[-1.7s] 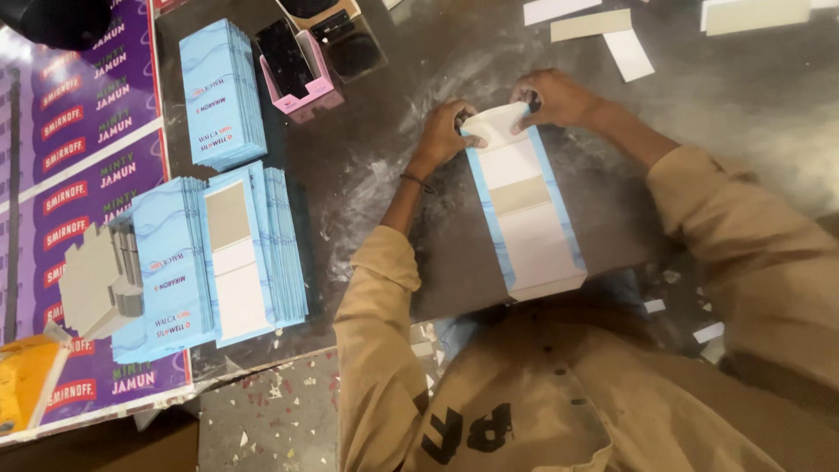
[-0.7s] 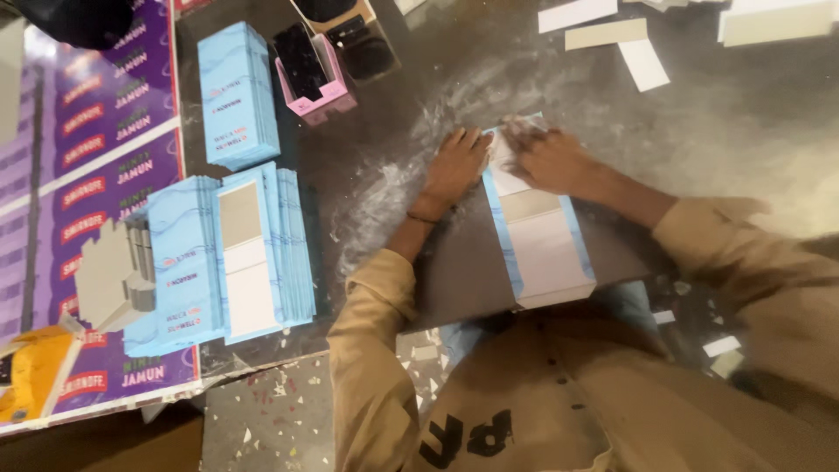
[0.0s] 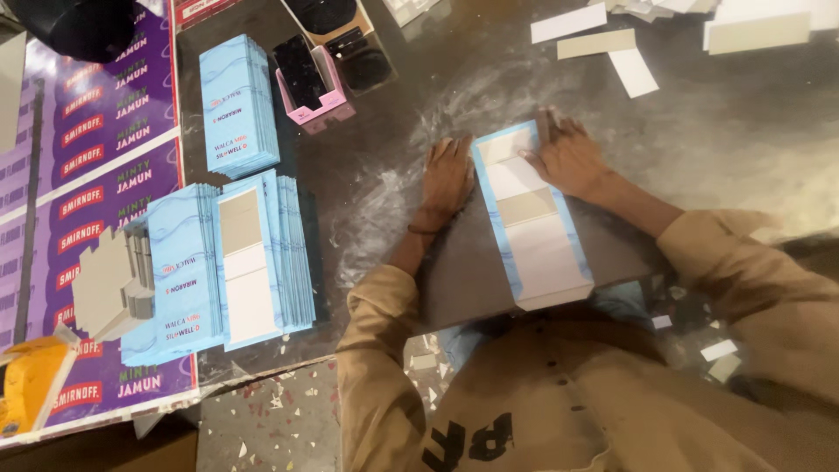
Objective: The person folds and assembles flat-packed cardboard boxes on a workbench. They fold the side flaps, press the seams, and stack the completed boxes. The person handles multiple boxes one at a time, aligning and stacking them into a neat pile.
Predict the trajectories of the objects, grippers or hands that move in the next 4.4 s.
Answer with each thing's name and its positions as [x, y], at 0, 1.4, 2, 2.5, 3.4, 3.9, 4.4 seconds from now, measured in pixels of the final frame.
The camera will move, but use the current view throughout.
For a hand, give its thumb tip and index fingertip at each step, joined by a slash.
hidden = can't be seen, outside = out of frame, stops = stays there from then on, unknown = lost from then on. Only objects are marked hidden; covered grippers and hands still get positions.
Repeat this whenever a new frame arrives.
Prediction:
blue-edged cardboard box cover with grey panel: [528, 210] [483, 232] [484, 235] [512, 216] [529, 208] [506, 201] [553, 219]
left hand: [468, 159]/[469, 136] [541, 317]/[544, 292] [529, 318]/[546, 292] [510, 287]/[475, 254] [545, 284]/[555, 303] [520, 278]/[523, 307] [525, 315]/[524, 333]
right hand: [521, 151]/[541, 106] [565, 294]/[547, 314] [568, 290]/[555, 304] [585, 274]/[570, 288] [561, 279]/[556, 301] [606, 254]/[586, 265] [577, 164]/[572, 144]

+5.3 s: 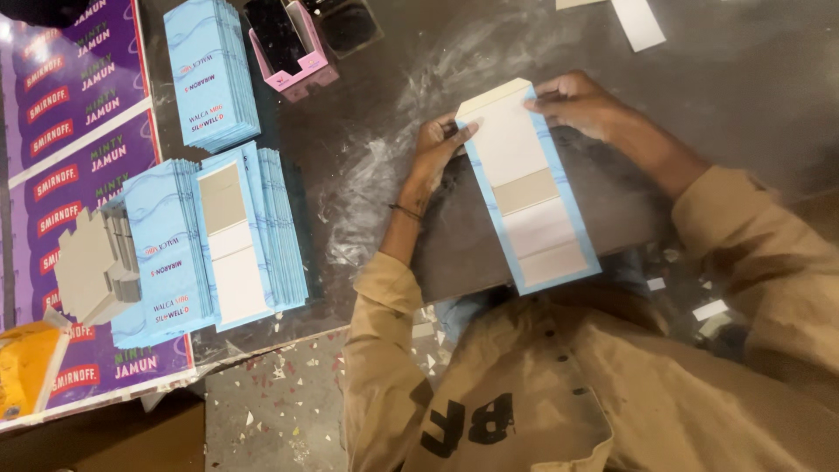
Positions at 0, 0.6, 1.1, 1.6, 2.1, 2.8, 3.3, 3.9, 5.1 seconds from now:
blue-edged cardboard box cover with grey panel: [526, 190] [530, 191] [531, 195] [532, 212] [530, 214] [535, 215] [530, 210] [526, 209] [522, 201]
left hand: [476, 125]/[477, 116] [467, 118]/[475, 114] [469, 123]/[472, 114] [477, 150]/[474, 125] [477, 153]/[467, 132] [483, 160]/[483, 130] [482, 153]/[478, 126] [482, 148]/[479, 119] [499, 183]/[462, 130]
right hand: [528, 105]/[525, 102] [536, 88]/[540, 96] [538, 79]/[536, 88] [528, 134]/[520, 106] [527, 140]/[521, 113] [528, 139]/[518, 120] [524, 145]/[514, 108] [505, 148]/[514, 107] [557, 172]/[561, 125]

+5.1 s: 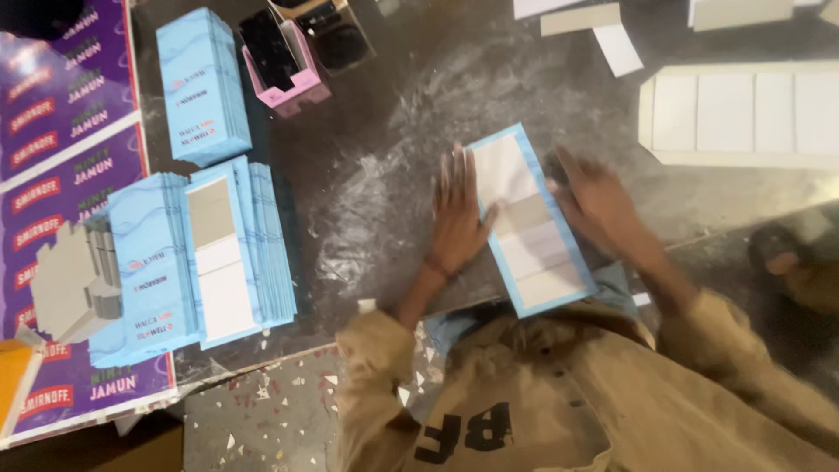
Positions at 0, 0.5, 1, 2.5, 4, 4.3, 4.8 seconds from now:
blue-edged cardboard box cover with grey panel: [527, 220] [514, 220] [374, 171] [252, 222] stops
blue-edged cardboard box cover with white panels: [758, 115] [758, 115] hidden [788, 122] [568, 209] stops
left hand: [503, 203]/[467, 152] [523, 296]/[530, 251] [396, 285]/[356, 265] [345, 208]/[304, 208] [560, 245]/[571, 208] [560, 250]/[572, 210] [550, 248]/[577, 216]
right hand: [559, 193]/[563, 148] [568, 277]/[567, 248] [484, 321]/[447, 278] [707, 140]/[742, 104] [736, 188]/[712, 202] [714, 192]/[735, 201] [709, 208]/[684, 212]

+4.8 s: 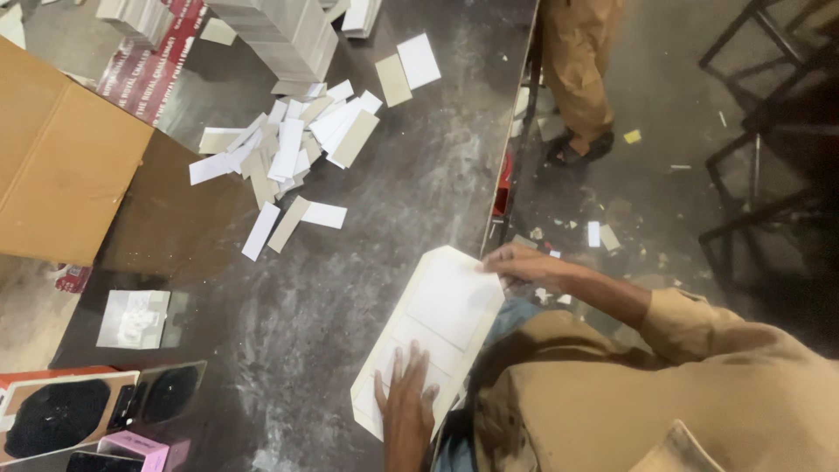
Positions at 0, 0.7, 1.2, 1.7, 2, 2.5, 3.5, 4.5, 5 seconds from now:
blue-edged cardboard box cover with white panels: [427, 341] [379, 380] [376, 373] [377, 376] [377, 379] [372, 382] [376, 378] [390, 328] [353, 364]
left hand: [432, 388]/[423, 351] [353, 400]/[324, 388] [354, 391]/[333, 373] [351, 401]/[326, 387] [341, 397]/[325, 384] [333, 449]/[309, 435] [336, 457]/[313, 447] [430, 447]/[386, 418] [357, 427]/[307, 403]
right hand: [481, 270]/[477, 278] [397, 316]/[388, 309] [376, 336]/[361, 318] [374, 341]/[353, 327] [373, 346]/[359, 337] [376, 377]/[351, 345] [439, 343]/[437, 340] [430, 358]/[419, 342] [380, 332]/[354, 333]

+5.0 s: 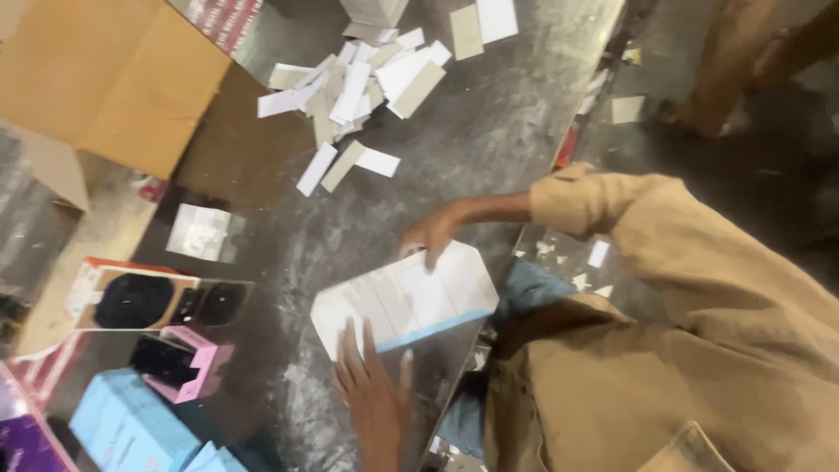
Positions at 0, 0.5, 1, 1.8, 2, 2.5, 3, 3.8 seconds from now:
blue-edged cardboard box cover with white panels: [405, 300] [399, 329] [405, 312] [416, 303] [415, 300] [416, 296] [413, 297] [410, 302]
left hand: [406, 357]/[363, 329] [372, 319]/[328, 302] [386, 321]/[359, 311] [375, 360]/[355, 343] [370, 361]/[350, 351] [399, 325]/[369, 301] [385, 346]/[361, 332] [385, 355]/[355, 338]
right hand: [433, 274]/[406, 272] [393, 278]/[368, 289] [405, 284]/[383, 269] [412, 280]/[394, 264] [412, 280]/[395, 262] [411, 278]/[394, 263] [441, 260]/[419, 238] [423, 293]/[406, 233]

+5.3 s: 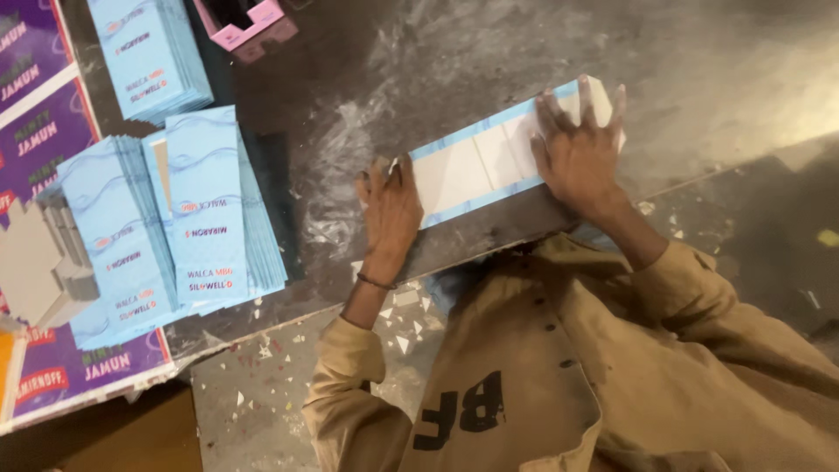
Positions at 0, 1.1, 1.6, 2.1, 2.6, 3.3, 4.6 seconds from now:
blue-edged cardboard box cover with white panels: [498, 157] [505, 144] [544, 145] [541, 144] [531, 135] [487, 147] [509, 164]
left hand: [406, 185]/[402, 158] [443, 188]/[416, 155] [532, 232]/[506, 191] [501, 218]/[499, 204] [503, 234]/[498, 220] [411, 89]/[432, 90] [457, 104]/[444, 88]
right hand: [531, 138]/[540, 96] [581, 206]/[578, 193] [583, 230]/[575, 250] [576, 237]/[559, 244] [548, 110]/[538, 110] [510, 141]/[497, 124] [507, 90]/[494, 60]

